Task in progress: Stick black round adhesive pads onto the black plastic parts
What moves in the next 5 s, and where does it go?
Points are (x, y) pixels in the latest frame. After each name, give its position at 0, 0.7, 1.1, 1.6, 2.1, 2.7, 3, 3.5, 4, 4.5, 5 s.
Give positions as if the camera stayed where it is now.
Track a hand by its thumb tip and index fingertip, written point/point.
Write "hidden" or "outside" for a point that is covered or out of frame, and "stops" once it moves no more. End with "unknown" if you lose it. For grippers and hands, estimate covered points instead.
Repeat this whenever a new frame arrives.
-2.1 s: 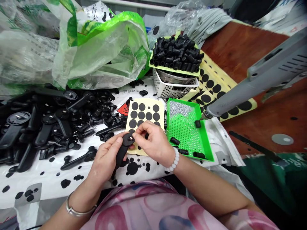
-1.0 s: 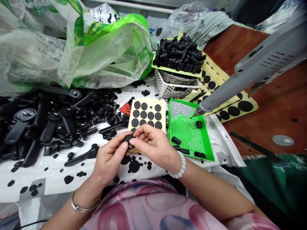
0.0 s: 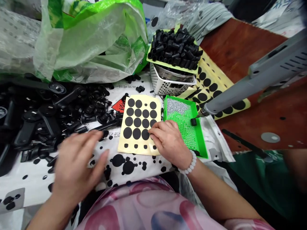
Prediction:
black plastic handle with round head: (50, 119) (50, 119) (50, 119) (50, 119) (50, 119) (50, 119) (50, 119) (50, 119) (48, 114) (94, 128) (122, 141)
black round adhesive pad: (149, 138) (149, 138) (149, 138) (149, 138) (149, 138) (148, 139) (149, 141) (150, 144) (145, 147) (127, 142) (128, 139)
left hand: (108, 151)/(105, 133) (136, 164)/(140, 153) (137, 158)/(142, 149) (145, 153)/(147, 137) (146, 153)/(147, 137) (146, 153)/(147, 138) (145, 153)/(146, 138) (140, 154)/(142, 138) (57, 118)/(49, 108) (101, 130)/(98, 115) (129, 147)/(127, 124)
right hand: (152, 134)/(148, 135) (149, 141)/(147, 139) (168, 144)/(159, 138) (151, 137)/(148, 133) (150, 135)/(151, 137) (151, 134)/(152, 138) (153, 141)/(152, 145) (161, 150)/(160, 152) (156, 152)/(156, 153) (136, 139)/(141, 144) (137, 136)/(138, 136)

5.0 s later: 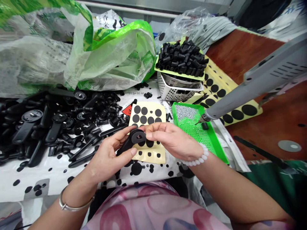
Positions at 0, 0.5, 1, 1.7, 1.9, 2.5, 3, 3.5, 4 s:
black plastic handle with round head: (131, 141) (132, 142) (132, 141) (131, 140) (132, 141) (130, 144) (129, 150) (133, 142) (133, 143)
black round adhesive pad: (139, 137) (139, 137) (137, 137) (137, 136) (137, 137) (133, 141) (132, 139) (136, 139) (137, 139)
left hand: (138, 147)/(136, 126) (139, 145)/(137, 127) (138, 140)/(136, 129) (136, 140)/(134, 129) (136, 141)/(135, 130) (131, 137)/(134, 135) (127, 137)/(133, 134) (139, 148)/(134, 132) (133, 148)/(133, 130)
right hand: (146, 136)/(147, 137) (144, 136)/(146, 137) (141, 137)/(145, 137) (143, 134)/(145, 138) (145, 134)/(146, 135) (136, 144)/(137, 138) (137, 138)/(136, 135) (144, 138)/(139, 135) (146, 138)/(144, 141)

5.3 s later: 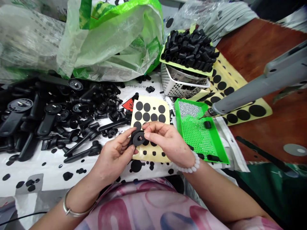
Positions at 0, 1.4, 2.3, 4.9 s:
black plastic handle with round head: (134, 141) (134, 139) (129, 147) hidden
black round adhesive pad: (139, 138) (137, 137) (133, 141) hidden
left hand: (137, 145)/(135, 128) (138, 142)/(135, 130) (132, 137)/(134, 136) (98, 186)/(107, 164)
right hand: (145, 134)/(146, 136) (145, 133)/(144, 134) (133, 147)/(133, 140) (155, 137)/(151, 136)

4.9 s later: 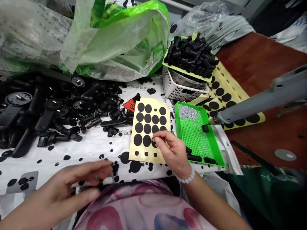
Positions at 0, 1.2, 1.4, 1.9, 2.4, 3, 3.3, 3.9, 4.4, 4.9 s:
black round adhesive pad: (147, 141) (147, 141) (146, 143) (147, 144) (146, 141) (146, 142) (147, 143) (148, 142) (149, 142) (156, 148)
left hand: (97, 186)/(106, 163) (140, 147)/(142, 133) (140, 147)/(142, 133) (139, 147)/(142, 133) (138, 146)/(145, 140) (139, 146)/(142, 143) (139, 145)/(141, 144) (141, 140)/(148, 138) (142, 141)/(147, 141) (139, 138)/(148, 139)
right hand: (156, 138)/(152, 136) (148, 136)/(147, 140) (150, 139)/(149, 144) (152, 142)/(150, 146) (148, 136)/(147, 140) (149, 140)/(150, 145) (150, 142)/(150, 148) (151, 143)/(150, 149) (150, 143)/(149, 148) (158, 152)/(158, 157)

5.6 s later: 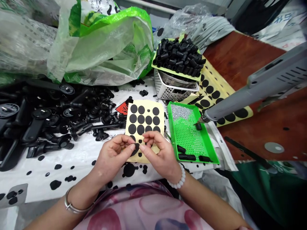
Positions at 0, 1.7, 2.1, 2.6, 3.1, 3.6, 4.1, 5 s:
black plastic handle with round head: hidden (21, 110) (110, 144) (121, 146) stops
black round adhesive pad: (135, 149) (135, 154) (129, 141) (128, 141) (128, 142) (128, 143) stops
left hand: (136, 146)/(134, 144) (24, 105)/(32, 106) (113, 141)/(115, 130) (124, 148)/(126, 132) (124, 151)/(127, 134) (125, 152)/(127, 135) (125, 149)/(127, 135) (124, 148)/(126, 137)
right hand: (141, 146)/(142, 136) (143, 156)/(143, 159) (137, 137)/(138, 142) (135, 139)/(136, 142) (135, 139)/(135, 143) (134, 140)/(135, 143) (134, 140)/(134, 144) (132, 141)/(132, 145)

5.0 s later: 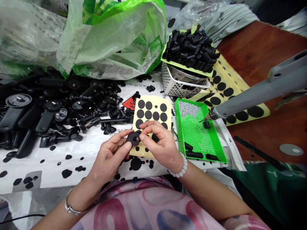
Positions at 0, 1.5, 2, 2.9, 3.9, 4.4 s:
black plastic handle with round head: (130, 142) (131, 146) (131, 149) (132, 148) (128, 136) (123, 132)
black round adhesive pad: (135, 138) (137, 138) (135, 145) (137, 145) (138, 145) (138, 137)
left hand: (134, 141)/(134, 131) (132, 142)/(136, 132) (134, 152)/(138, 136) (137, 151)/(141, 134) (140, 141)/(130, 121) (135, 136)/(127, 122)
right hand: (142, 135)/(142, 139) (143, 143)/(139, 131) (141, 150)/(134, 142) (142, 145)/(143, 148) (139, 143)/(139, 143) (144, 139)/(145, 140)

